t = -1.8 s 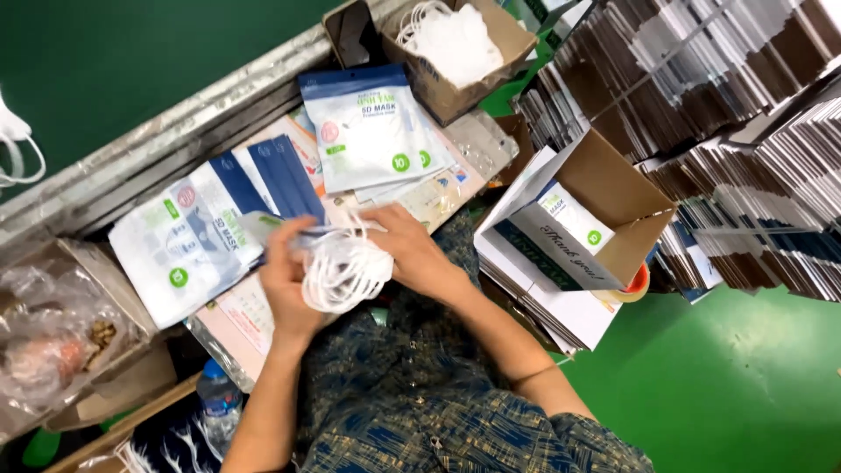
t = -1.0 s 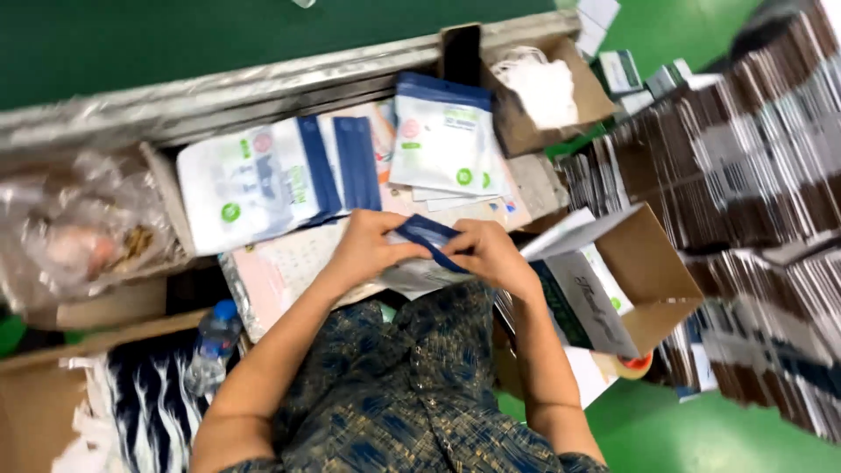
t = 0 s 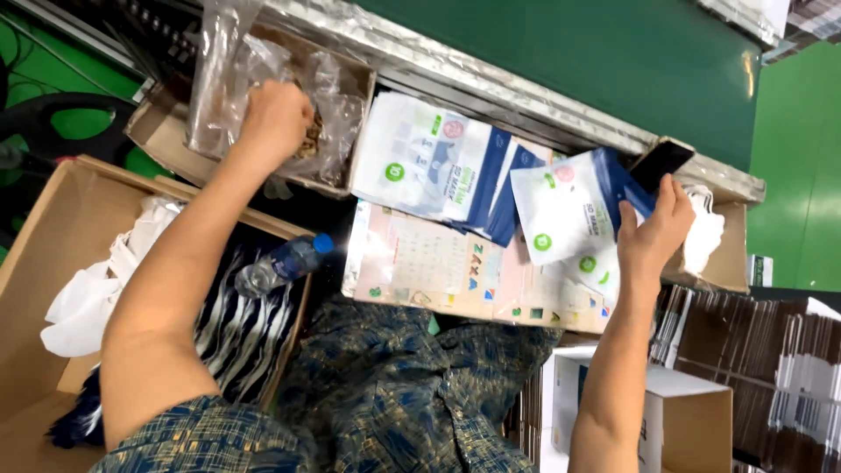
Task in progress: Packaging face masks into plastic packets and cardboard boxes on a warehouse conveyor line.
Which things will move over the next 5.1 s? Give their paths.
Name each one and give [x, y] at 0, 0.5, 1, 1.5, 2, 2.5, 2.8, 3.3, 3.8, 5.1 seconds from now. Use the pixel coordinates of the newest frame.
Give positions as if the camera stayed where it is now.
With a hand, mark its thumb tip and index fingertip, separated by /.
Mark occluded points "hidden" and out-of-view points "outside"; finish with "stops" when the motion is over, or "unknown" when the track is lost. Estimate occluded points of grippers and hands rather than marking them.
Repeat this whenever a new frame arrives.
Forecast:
small brown peanut: hidden hidden [438, 209] [505, 272] [536, 295] [545, 312] [538, 309] hidden hidden hidden
left hand: [304, 116]/[309, 116] [294, 126]/[300, 125] [429, 217]/[445, 200] [496, 276]/[505, 265] [529, 300]/[541, 286] [538, 315]/[539, 314] [528, 310]/[531, 309] [543, 313]/[564, 295] [503, 262]/[514, 243] [299, 136]/[300, 123]
right hand: [633, 204]/[659, 181] [584, 230]/[597, 216] [486, 272]/[493, 253] [504, 281]/[512, 264] [533, 299]/[547, 286] [541, 314]/[556, 311] [540, 314]/[546, 308] [676, 361]/[679, 354] [803, 377]/[826, 377] [610, 325]/[607, 314]

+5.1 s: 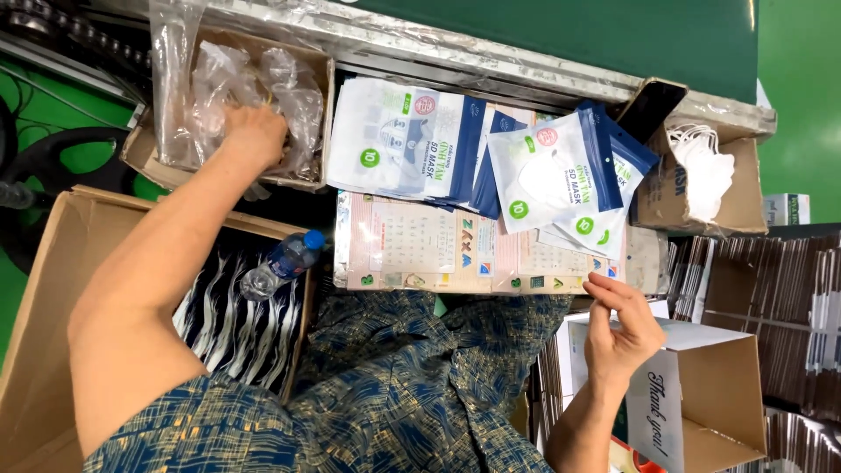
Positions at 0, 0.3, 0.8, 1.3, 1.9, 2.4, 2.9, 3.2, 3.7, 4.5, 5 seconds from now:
small brown peanut: hidden hidden [322, 135] [491, 252] [520, 265] [530, 279] [523, 267] [507, 271] [511, 270] [610, 337] [604, 327]
left hand: [271, 149]/[270, 136] [269, 150]/[263, 138] [318, 142]/[314, 121] [485, 260]/[497, 243] [513, 271]/[521, 257] [524, 275]/[529, 270] [507, 261]/[520, 255] [495, 265]/[507, 258] [500, 265]/[513, 257] [592, 328]/[610, 322] [577, 330]/[582, 322]
right hand: [600, 292]/[594, 281] [599, 298]/[592, 286] [559, 285]/[552, 272] [510, 264]/[514, 248] [524, 273]/[530, 265] [538, 281]/[544, 276] [578, 321]/[570, 325] outside outside [611, 343]/[619, 344] [833, 376]/[840, 375]

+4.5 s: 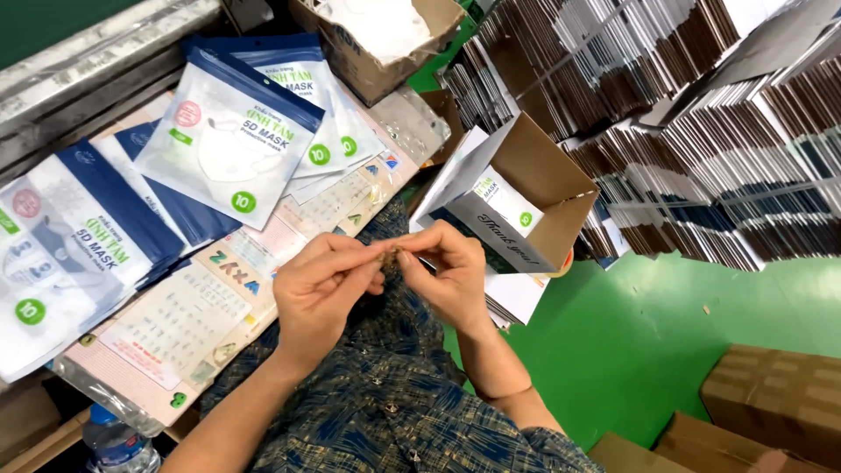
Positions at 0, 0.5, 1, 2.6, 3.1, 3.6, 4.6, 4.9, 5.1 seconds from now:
small brown peanut: [392, 256] [388, 245] [386, 236] [391, 270] [404, 338] [424, 449] hidden hidden hidden
left hand: [369, 266]/[376, 249] [379, 261]/[380, 249] [374, 239]/[380, 218] [374, 276]/[378, 272] outside/[379, 472] [412, 457]/[409, 435] [354, 342]/[358, 319] [272, 418]/[260, 408] [252, 413]/[215, 406]
right hand: [401, 256]/[405, 251] [563, 114]/[566, 109] [528, 157]/[523, 141] [406, 271]/[404, 258] outside/[510, 467] [576, 407]/[587, 410] [541, 108]/[546, 83] [464, 290]/[452, 276] [424, 309]/[427, 291]

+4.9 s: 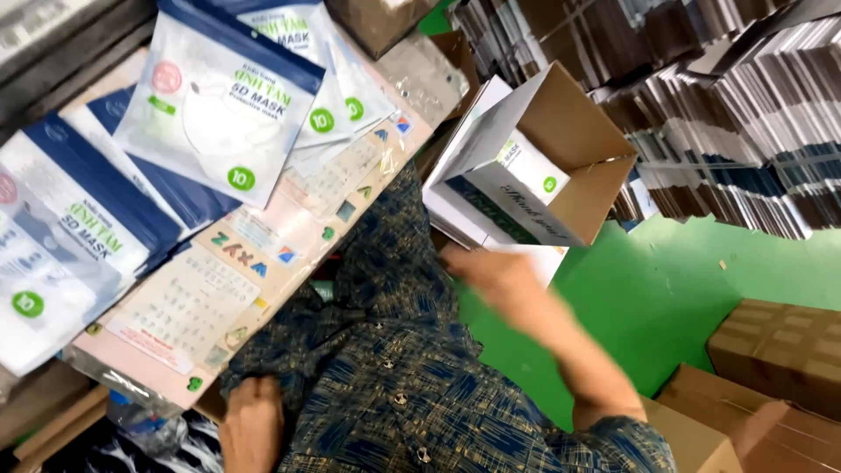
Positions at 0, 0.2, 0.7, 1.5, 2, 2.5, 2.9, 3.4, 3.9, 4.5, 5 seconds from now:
blue and white mask packet: [63, 236] [63, 236] [63, 236] [63, 236] [63, 236] [63, 236] [63, 236] [63, 236] [63, 236] [73, 256] [93, 252]
stack of white face masks: hidden hidden hidden outside [220, 181] [365, 217] [231, 332] [283, 325] [313, 222] [308, 235] [292, 234]
left hand: [280, 385]/[268, 375] [262, 378]/[225, 371] [280, 382]/[283, 376] outside [181, 200]/[182, 171] [321, 353]/[277, 270] [247, 356]/[230, 340] [285, 344]/[263, 305] [108, 217]/[68, 222] [120, 213]/[124, 209] [175, 242]/[166, 236]
right hand: [474, 264]/[461, 248] [433, 277]/[436, 257] [437, 299]/[427, 276] [315, 265]/[306, 240] [264, 227]/[272, 95] [377, 228]/[392, 188] [282, 312]/[311, 214] [278, 317]/[247, 277] [292, 251]/[301, 215] [291, 268]/[298, 234] [278, 265]/[284, 226]

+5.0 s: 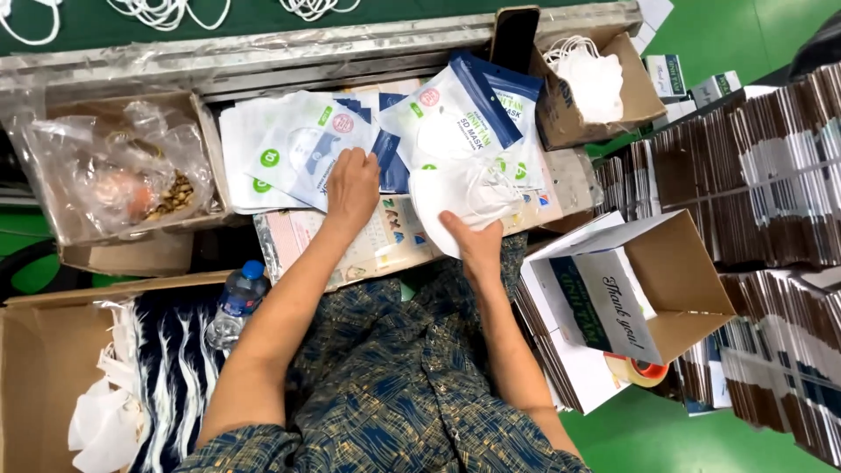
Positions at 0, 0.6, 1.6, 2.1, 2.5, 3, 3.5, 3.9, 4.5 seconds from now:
blue and white mask packet: [449, 116] [449, 116] [449, 116] [449, 116] [449, 116] [503, 101] [524, 182] [526, 242] hidden
blue and white mask packet: [516, 112] [516, 112] [516, 112] [516, 112] [516, 112] [513, 90] [531, 166] [541, 230] hidden
blue and white mask packet: [528, 164] [528, 164] [528, 164] [528, 164] [528, 164] [516, 79] [538, 151] [554, 217] hidden
blue and white mask packet: [322, 151] [353, 175] [451, 243] [464, 236] [461, 163] [508, 149] [519, 208] [508, 262] [656, 324]
stack of white face masks: [463, 201] [434, 186] hidden hidden hidden hidden hidden hidden hidden
left hand: [374, 171]/[372, 164] [397, 179]/[393, 177] [479, 248]/[481, 221] [474, 213]/[477, 205] [467, 114]/[455, 113] [500, 142]/[440, 102] [500, 233]/[480, 109] [529, 263]/[540, 180] [617, 325]/[616, 261]
right hand: [443, 215]/[456, 195] [422, 196]/[425, 181] [480, 256]/[477, 245] [496, 229]/[506, 220] [480, 185]/[504, 178] [515, 148]/[552, 134] [523, 223]/[566, 173] [567, 259]/[642, 236] [638, 314]/[635, 294]

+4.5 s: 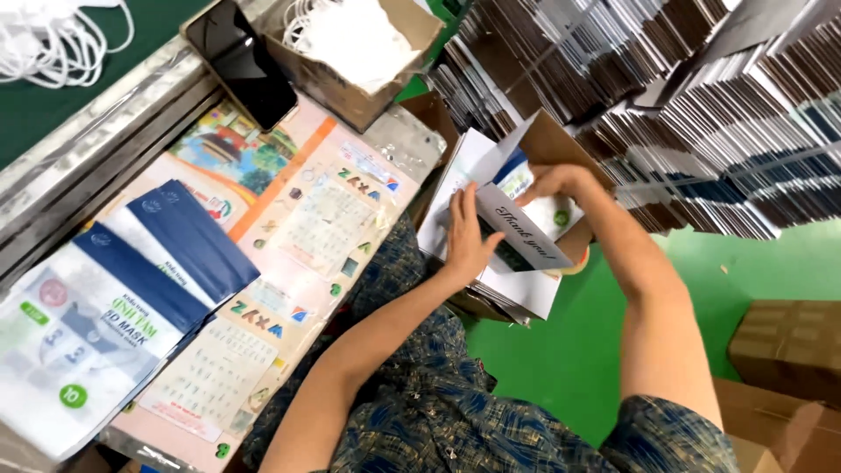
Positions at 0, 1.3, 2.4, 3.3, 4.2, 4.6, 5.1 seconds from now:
blue and white mask packet: [92, 331] [92, 331] [92, 331] [92, 331] [134, 303] [155, 269] [313, 244]
stack of white face masks: hidden [289, 230] [327, 320] [314, 272] [270, 283] [253, 270] hidden
left hand: [504, 236]/[469, 180] [262, 245]/[236, 192] [327, 330]/[319, 301] [314, 287]/[270, 227] [200, 303]/[174, 295] [172, 315]/[156, 308] [313, 300]/[271, 250]
right hand: [520, 205]/[512, 184] [298, 221]/[283, 146] [346, 288]/[347, 247] [321, 275]/[303, 232] [274, 292]/[276, 262] [247, 286]/[245, 258] [338, 276]/[334, 268]

